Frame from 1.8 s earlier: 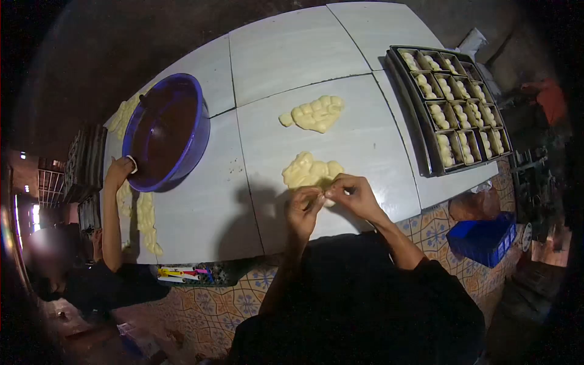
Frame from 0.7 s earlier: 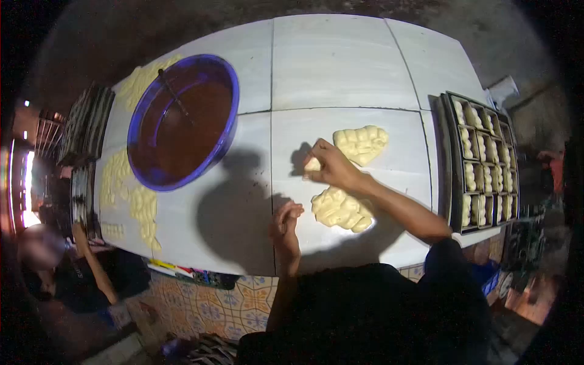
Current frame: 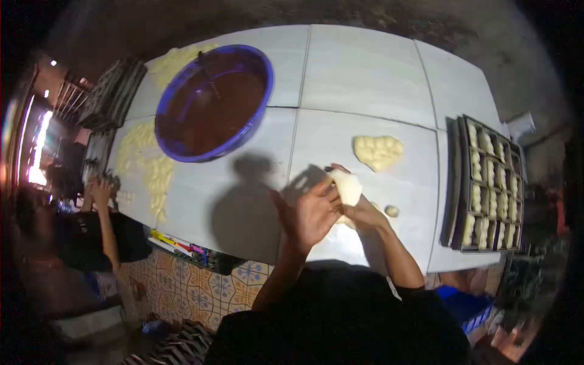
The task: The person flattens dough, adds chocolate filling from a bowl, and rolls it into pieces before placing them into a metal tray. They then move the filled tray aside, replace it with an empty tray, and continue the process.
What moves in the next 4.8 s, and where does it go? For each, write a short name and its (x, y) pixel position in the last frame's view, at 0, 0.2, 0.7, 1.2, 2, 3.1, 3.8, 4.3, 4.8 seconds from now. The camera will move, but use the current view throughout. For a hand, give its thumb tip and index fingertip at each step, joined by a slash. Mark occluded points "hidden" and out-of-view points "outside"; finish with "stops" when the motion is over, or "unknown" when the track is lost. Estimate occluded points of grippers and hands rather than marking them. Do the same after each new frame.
small dough piece: (347, 187) (247, 107) (298, 154) (349, 204) (396, 218) hidden (392, 212) stops
small dough piece: hidden hidden hidden hidden hidden (404, 223) (272, 115) (323, 151) (376, 217)
left hand: (271, 191)/(336, 174) (208, 101)/(246, 94) (251, 105)/(260, 114) (356, 215)/(357, 205) (376, 238)/(378, 218) (397, 239)/(395, 209) (227, 110)/(267, 103) (275, 122)/(313, 129) (370, 221)/(369, 211)
right hand: (341, 211)/(334, 166) (344, 196)/(334, 155) (331, 173)/(327, 157) (357, 221)/(354, 208) (398, 224)/(397, 207) (404, 229)/(413, 209) (360, 215)/(366, 162) (351, 177)/(347, 165) (384, 217)/(385, 204)

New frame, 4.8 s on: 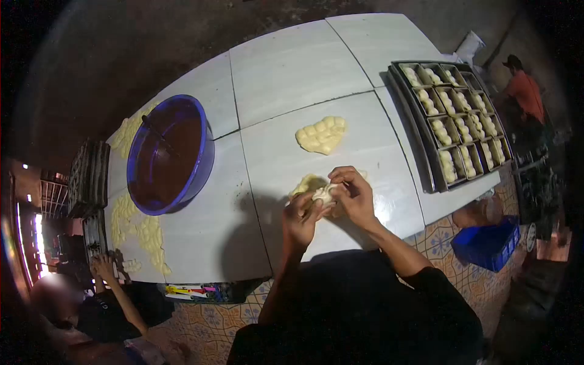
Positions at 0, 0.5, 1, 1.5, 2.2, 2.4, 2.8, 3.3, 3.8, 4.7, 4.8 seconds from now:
small dough piece: (358, 176) (358, 176) (396, 158) (440, 135) (461, 93) (465, 85) (469, 73) (469, 71) (484, 86) (509, 120) (509, 120)
small dough piece: (358, 184) (358, 184) (398, 167) (445, 145) (464, 100) (467, 91) (471, 78) (471, 75) (485, 91) (510, 125) (510, 125)
small dough piece: (326, 194) (358, 220) (416, 161) (456, 108) (469, 77) (471, 72) (474, 63) (472, 63) (486, 80) (509, 116) (509, 116)
left hand: (321, 200)/(319, 192) (351, 216)/(342, 193) (342, 168)/(343, 168) (447, 159)/(446, 147) (415, 139)/(412, 141) (418, 137)/(418, 139) (414, 135)/(414, 136) (416, 140)/(415, 138) (423, 141)/(423, 139) (436, 138)/(425, 139) (434, 138)/(423, 136)
right hand: (333, 191)/(328, 179) (351, 216)/(343, 198) (357, 164)/(358, 157) (442, 123)/(431, 116) (466, 76)/(466, 71) (465, 88)/(460, 77) (468, 87)/(461, 72) (468, 86)/(466, 72) (463, 85)/(458, 75) (495, 119)/(494, 116) (494, 119)/(496, 117)

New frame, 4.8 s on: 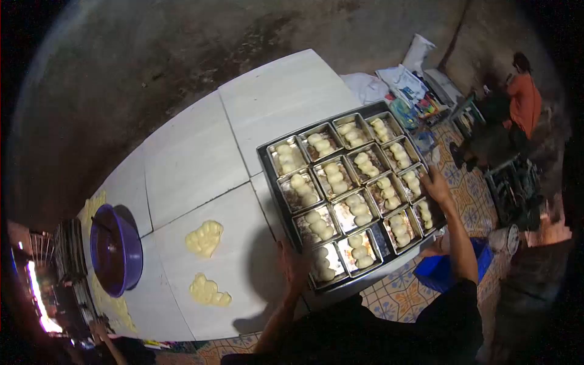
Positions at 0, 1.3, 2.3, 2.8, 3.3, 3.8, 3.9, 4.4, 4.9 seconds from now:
metal tray of dough-filled tins: (353, 193) (358, 197) (395, 244) (373, 220) (370, 216) (370, 217) (371, 220) (371, 220) hidden
metal tray of empty tins: hidden (323, 105) (323, 105) (323, 105) (323, 105) (323, 105) (323, 105) (323, 104) (365, 212)
left hand: (305, 242)/(293, 240) (292, 239)/(292, 240) (337, 280)/(333, 288) (329, 270)/(327, 278) (327, 269)/(322, 279) (296, 258)/(296, 258) (284, 228)/(285, 228) (273, 144)/(274, 152) (311, 286)/(311, 285)
right hand: (421, 175)/(428, 166) (426, 179)/(429, 178) (453, 228)/(454, 227) (426, 200)/(432, 202) (426, 197)/(431, 200) (426, 200)/(428, 199) (425, 173)/(425, 172) (401, 104)/(403, 103) (450, 214)/(453, 218)

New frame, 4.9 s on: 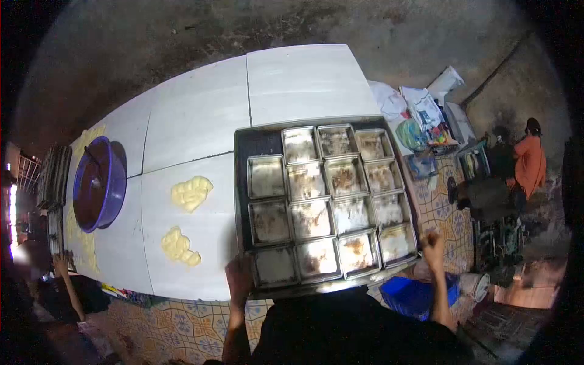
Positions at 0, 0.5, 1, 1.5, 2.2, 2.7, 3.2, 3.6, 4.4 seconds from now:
metal tray of empty tins: (327, 203) (324, 209) (313, 187) (295, 179) stops
small dough piece: hidden hidden hidden (169, 249) (141, 248) (104, 210) (126, 226) (146, 240) (180, 241)
left hand: (247, 257)/(249, 259) (248, 273)/(251, 273) (238, 254)/(242, 253) (155, 263)/(151, 245) (130, 249)/(132, 241) (77, 218)/(95, 204) (92, 182)/(108, 188) (139, 246)/(143, 236) (152, 253)/(142, 241)
right hand: (421, 236)/(424, 242) (415, 254)/(408, 243) (390, 258)/(406, 250) (168, 256)/(166, 245) (125, 250)/(127, 240) (115, 245)/(125, 215) (127, 226)/(139, 211) (142, 248)/(140, 240) (173, 247)/(170, 233)

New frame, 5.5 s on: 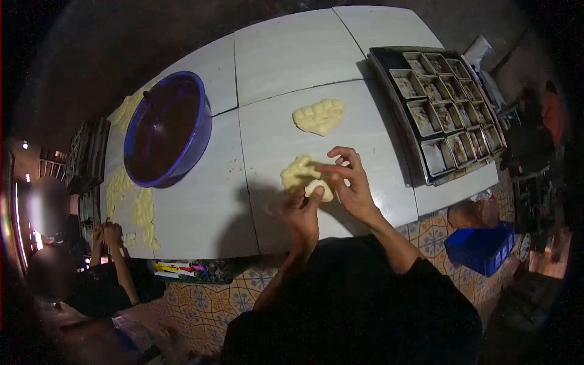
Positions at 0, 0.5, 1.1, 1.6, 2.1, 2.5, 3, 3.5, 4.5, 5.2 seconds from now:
small dough piece: (318, 191) (189, 119) (287, 155) (327, 189) (349, 163) stops
small dough piece: hidden hidden hidden hidden hidden hidden (379, 170) (334, 190) (290, 152) (337, 192)
left hand: (318, 187)/(317, 182) (163, 119)/(187, 119) (262, 142)/(277, 140) (323, 186)/(324, 186) (316, 190)/(311, 172) (302, 179)/(287, 156) (332, 185)/(325, 155) (320, 184)/(323, 170) (266, 141)/(278, 138) (331, 190)/(321, 176)
right hand: (328, 179)/(322, 165) (285, 174)/(289, 128) (298, 148)/(289, 150) (329, 187)/(324, 180) (348, 166)/(342, 160) (322, 172)/(322, 162) (385, 171)/(380, 154) (325, 191)/(316, 173) (304, 153)/(296, 153) (339, 183)/(338, 169)

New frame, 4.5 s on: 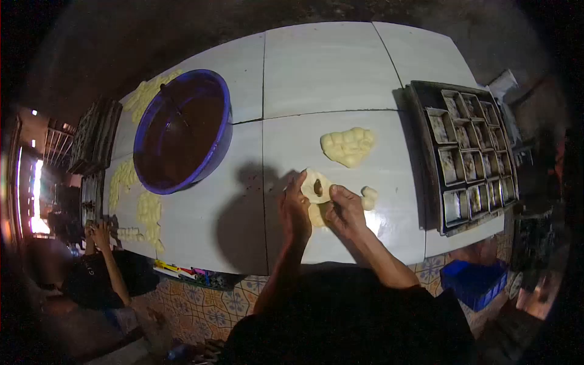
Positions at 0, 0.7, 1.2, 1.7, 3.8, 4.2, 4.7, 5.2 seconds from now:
small dough piece: (370, 193) (370, 193) (370, 193) (378, 221) (454, 207) stops
small dough piece: (368, 203) (368, 203) (368, 203) (375, 227) (454, 215) stops
small dough piece: (317, 187) (358, 237) (372, 184) (382, 216) (453, 199) stops
small dough piece: hidden hidden hidden hidden (350, 231) (202, 129) (302, 174) (344, 226)
left hand: (297, 179)/(308, 172) (353, 235)/(346, 220) (321, 215)/(321, 205) (306, 226)/(308, 224) (335, 224)/(342, 216) (192, 124)/(200, 126) (251, 155)/(285, 155) (340, 229)/(341, 221)
right hand: (331, 190)/(322, 187) (364, 232)/(365, 217) (376, 189)/(373, 177) (376, 225)/(375, 215) (343, 235)/(334, 215) (340, 221)/(336, 163) (327, 185)/(315, 179) (347, 227)/(347, 215)

